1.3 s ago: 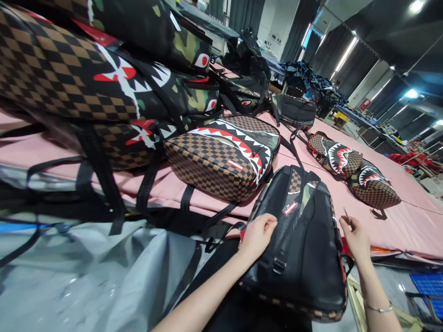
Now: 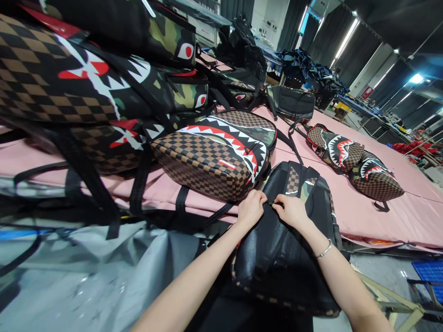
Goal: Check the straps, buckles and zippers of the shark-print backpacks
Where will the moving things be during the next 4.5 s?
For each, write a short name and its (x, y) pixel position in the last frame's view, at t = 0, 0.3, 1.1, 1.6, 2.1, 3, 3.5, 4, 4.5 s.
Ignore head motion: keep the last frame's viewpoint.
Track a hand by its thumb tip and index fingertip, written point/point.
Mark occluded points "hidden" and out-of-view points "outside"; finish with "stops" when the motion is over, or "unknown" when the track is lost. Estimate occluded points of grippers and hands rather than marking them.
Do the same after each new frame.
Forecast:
shark-print backpack with black padded back: (289, 238) (292, 237) (294, 244) (299, 253) (294, 274) (294, 288) (289, 290) (292, 278) (294, 282)
small black thread snips: (276, 205) (294, 191) (301, 216) (298, 232) (286, 255) (276, 288) (277, 300) (300, 303) (308, 309)
left hand: (262, 197)/(264, 201) (256, 197)/(259, 211) (273, 247)/(275, 233) (266, 298)/(271, 265) outside/(267, 293) outside/(275, 310) outside/(277, 300) outside/(288, 290) (296, 327)/(298, 288)
right hand: (275, 205)/(276, 204) (294, 194)/(293, 193) (308, 216)/(303, 213) (304, 234)/(296, 227) (293, 262)/(286, 254) (283, 303)/(274, 290) (293, 303)/(281, 288) (317, 315)/(307, 296) (322, 320)/(315, 309)

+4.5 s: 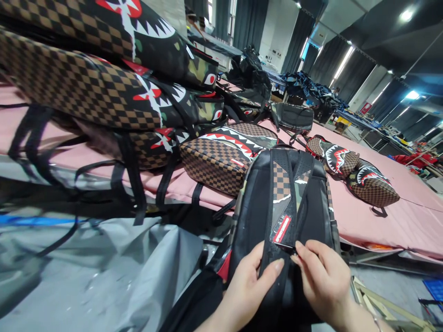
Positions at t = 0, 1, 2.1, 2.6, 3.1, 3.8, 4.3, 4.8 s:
shark-print backpack with black padded back: (284, 236) (285, 235) (291, 229) stops
small black thread snips: (292, 249) (305, 235) (305, 233) (305, 232) (304, 230) (302, 215) (296, 208) (295, 207)
left hand: (283, 260)/(287, 243) (279, 259)/(281, 249) (281, 259)/(279, 248) stops
right hand: (302, 256)/(297, 248) (307, 241)/(303, 235) (300, 236)/(303, 235) (300, 235)/(302, 235) (299, 234)/(302, 233) (301, 221)/(302, 217) (293, 217)/(294, 214) (295, 216)/(294, 213)

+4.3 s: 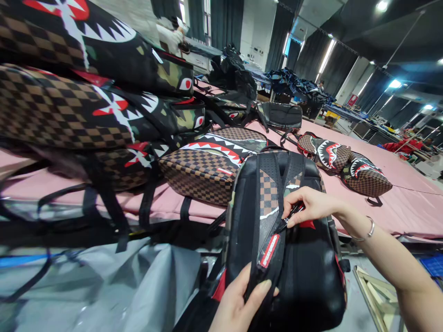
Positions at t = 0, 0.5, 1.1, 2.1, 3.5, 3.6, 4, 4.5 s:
small black thread snips: (289, 217) (288, 216) (285, 223) (284, 225) (280, 233) (280, 233) (282, 232) (279, 236)
left hand: (272, 281)/(275, 263) (273, 283)/(275, 265) (270, 286)/(276, 268) (271, 288)/(275, 281) (272, 285)/(278, 265) (272, 285)/(278, 265) (273, 286)/(276, 279) (271, 283)/(275, 259)
right hand: (287, 228)/(288, 223) (288, 227)/(288, 222) (287, 234)/(283, 226) (287, 240)/(282, 230) (281, 252)/(277, 241) (280, 254)/(276, 242) (281, 249)/(279, 238) (279, 254)/(277, 243)

